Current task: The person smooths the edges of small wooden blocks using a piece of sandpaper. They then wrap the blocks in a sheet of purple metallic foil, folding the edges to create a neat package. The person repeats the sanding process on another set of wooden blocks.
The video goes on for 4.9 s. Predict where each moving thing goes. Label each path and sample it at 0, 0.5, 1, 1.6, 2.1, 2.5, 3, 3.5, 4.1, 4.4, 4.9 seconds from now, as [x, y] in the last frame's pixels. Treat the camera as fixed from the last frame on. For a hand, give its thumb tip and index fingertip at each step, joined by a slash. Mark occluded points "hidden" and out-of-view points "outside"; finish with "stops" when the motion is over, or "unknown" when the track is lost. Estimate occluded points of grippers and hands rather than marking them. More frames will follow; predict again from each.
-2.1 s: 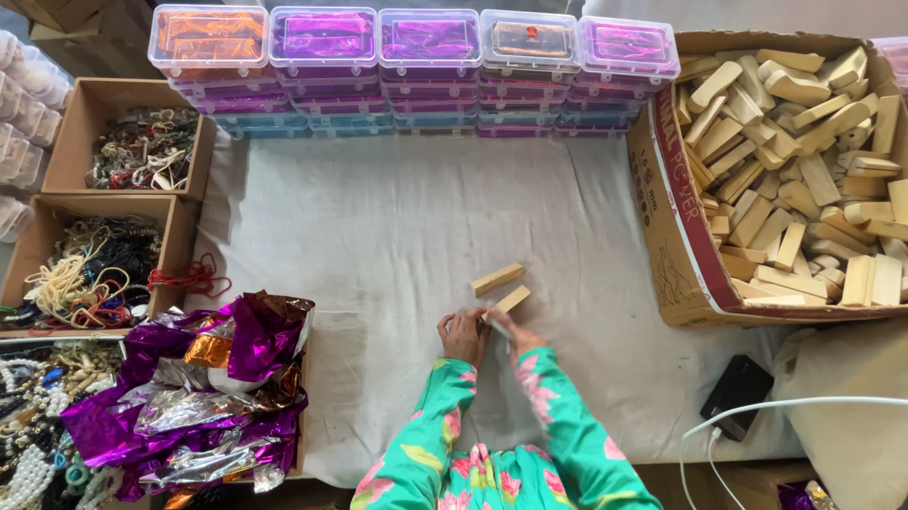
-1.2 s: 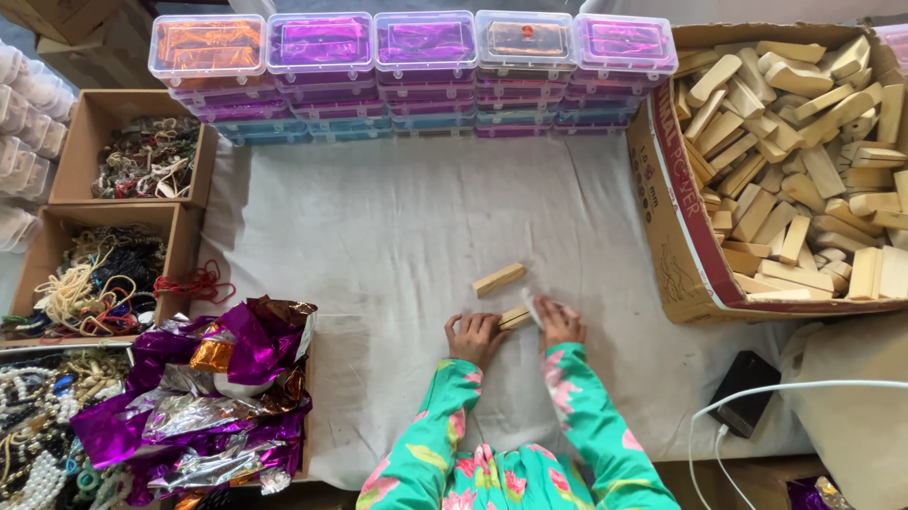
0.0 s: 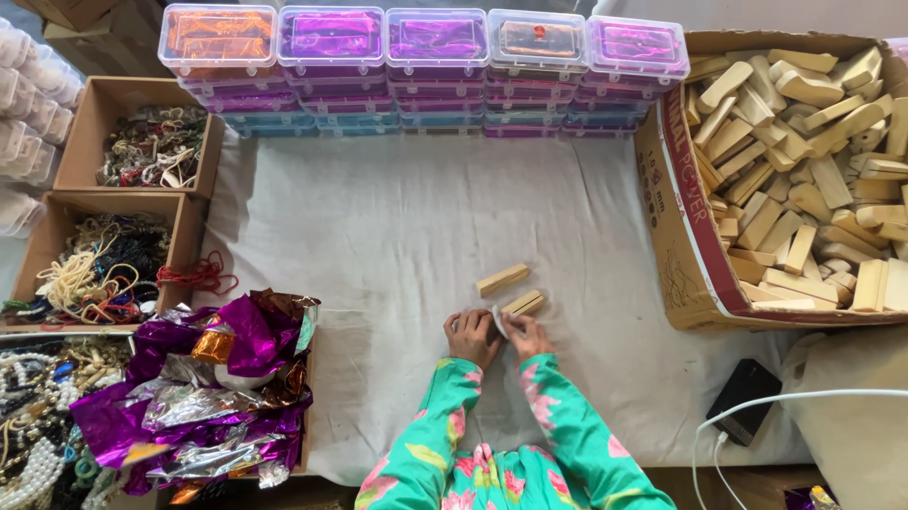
small whitish piece of sandpaper: [499, 322] [498, 319] [533, 287] [520, 299] [515, 300] [518, 295] [522, 291] [525, 289] [532, 298] [516, 320] [509, 314]
right hand: [521, 333]/[503, 314] [520, 334]/[501, 311] [547, 315]/[534, 286] [535, 324]/[521, 295] [533, 330]/[516, 297] [535, 322]/[519, 292] [539, 322]/[521, 289] [543, 311]/[527, 285] [548, 323]/[529, 298] [525, 342]/[504, 317] [517, 337]/[501, 312]

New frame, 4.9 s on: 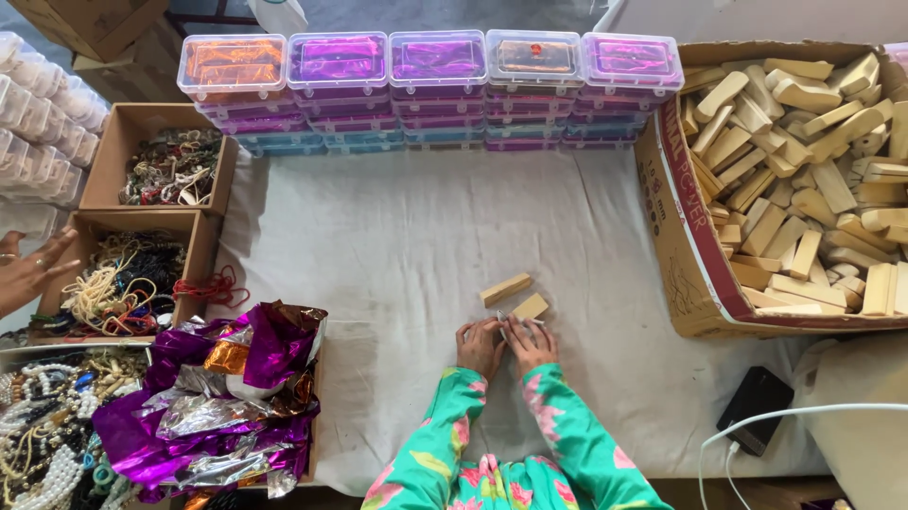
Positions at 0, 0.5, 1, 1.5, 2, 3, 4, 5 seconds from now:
small whitish piece of sandpaper: [516, 322] [507, 324] [501, 322] [502, 325] [502, 324] [499, 322] [547, 299] [549, 304]
right hand: [525, 345]/[508, 320] [516, 347]/[505, 320] [507, 346]/[503, 318] [507, 348]/[507, 320] [508, 344]/[508, 317] [505, 344]/[504, 320] [548, 317]/[550, 299] [550, 318]/[551, 301]

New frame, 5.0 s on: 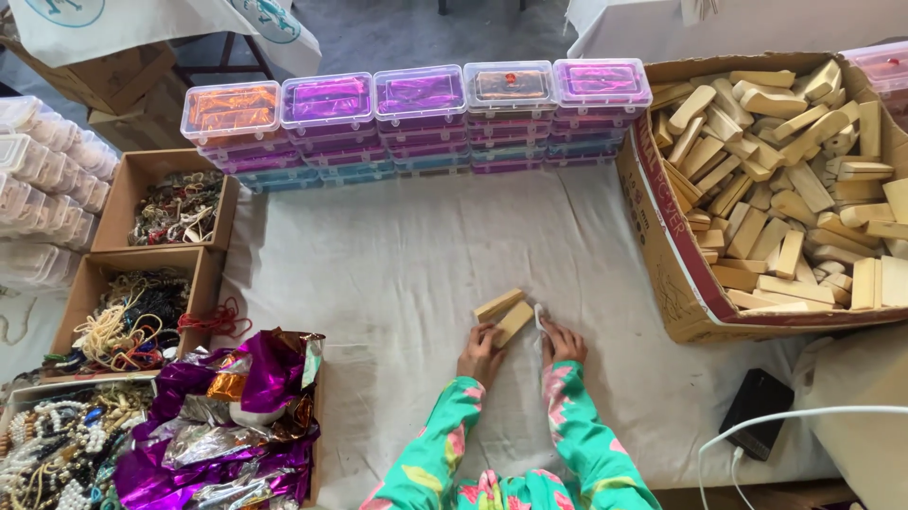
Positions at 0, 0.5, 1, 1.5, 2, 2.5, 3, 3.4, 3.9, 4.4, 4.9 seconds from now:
small grooved wooden block: [512, 323] [513, 329] [512, 331] [515, 322] [515, 322] [513, 322] [514, 320] [509, 325] [535, 302] [530, 304] [537, 296]
small whitish piece of sandpaper: [541, 319] [527, 301] [526, 320] [506, 324] [500, 331] [501, 334] [505, 334] [520, 316] [511, 323] [523, 307] [542, 331]
right hand: [542, 333]/[542, 317] [532, 314]/[525, 300] [535, 323]/[525, 306] [518, 347]/[502, 330] [516, 353]/[503, 338] [518, 361]/[498, 340] [524, 357]/[503, 337] [534, 337]/[517, 314] [521, 331]/[506, 316] [532, 324]/[518, 308] [558, 345]/[538, 327]

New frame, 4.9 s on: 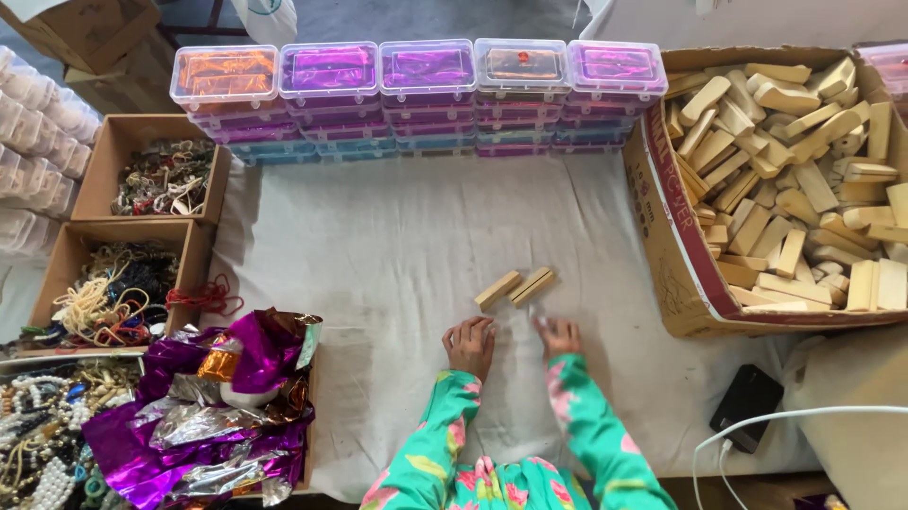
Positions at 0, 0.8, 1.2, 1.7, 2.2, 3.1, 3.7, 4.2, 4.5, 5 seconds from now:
small grooved wooden block: [531, 286] [531, 286] [546, 269] stops
small grooved wooden block: [497, 290] [494, 276] [496, 306] [501, 306] [502, 313] stops
small whitish piece of sandpaper: [536, 322] [513, 316] [530, 296] [505, 298] [523, 296] [516, 295] [513, 299] [509, 309] [516, 294] [515, 298]
left hand: [493, 331]/[489, 319] [480, 292]/[479, 279] [484, 335]/[479, 326] [495, 338]/[477, 310] [492, 341]/[486, 314] [490, 339]/[477, 317] stops
right hand: [552, 336]/[533, 317] [529, 335]/[514, 315] [543, 313]/[528, 298] [514, 317]/[504, 302] [528, 315]/[514, 302] [526, 312]/[512, 296] [516, 318]/[500, 304] [518, 327]/[503, 311] [524, 313]/[507, 296] [514, 320]/[498, 305]

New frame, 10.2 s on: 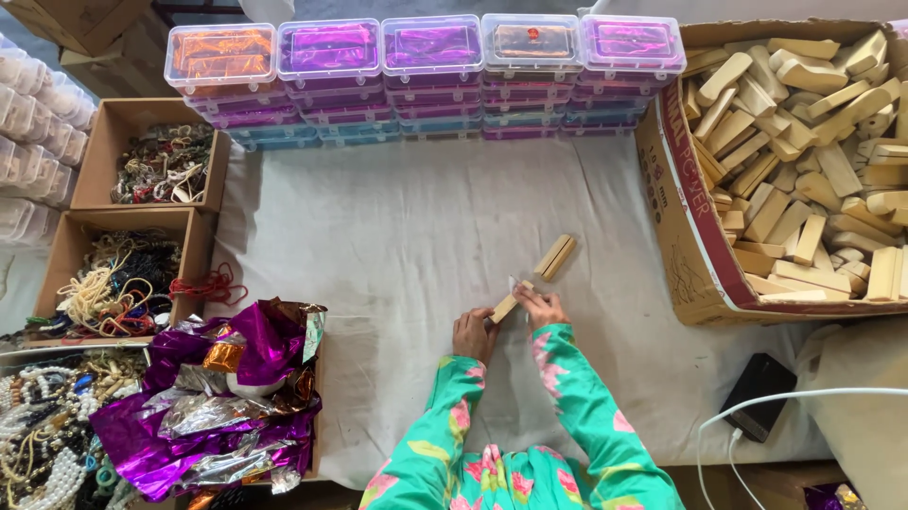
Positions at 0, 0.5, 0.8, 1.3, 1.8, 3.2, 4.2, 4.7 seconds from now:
small whitish piece of sandpaper: [516, 289] [519, 295] [544, 287] [542, 288] [531, 290] [503, 313] stops
right hand: [532, 314]/[512, 291] [534, 311]/[515, 299] [559, 309]/[542, 288] [551, 315]/[537, 292] [542, 318]/[517, 295] [526, 333]/[505, 315] stops

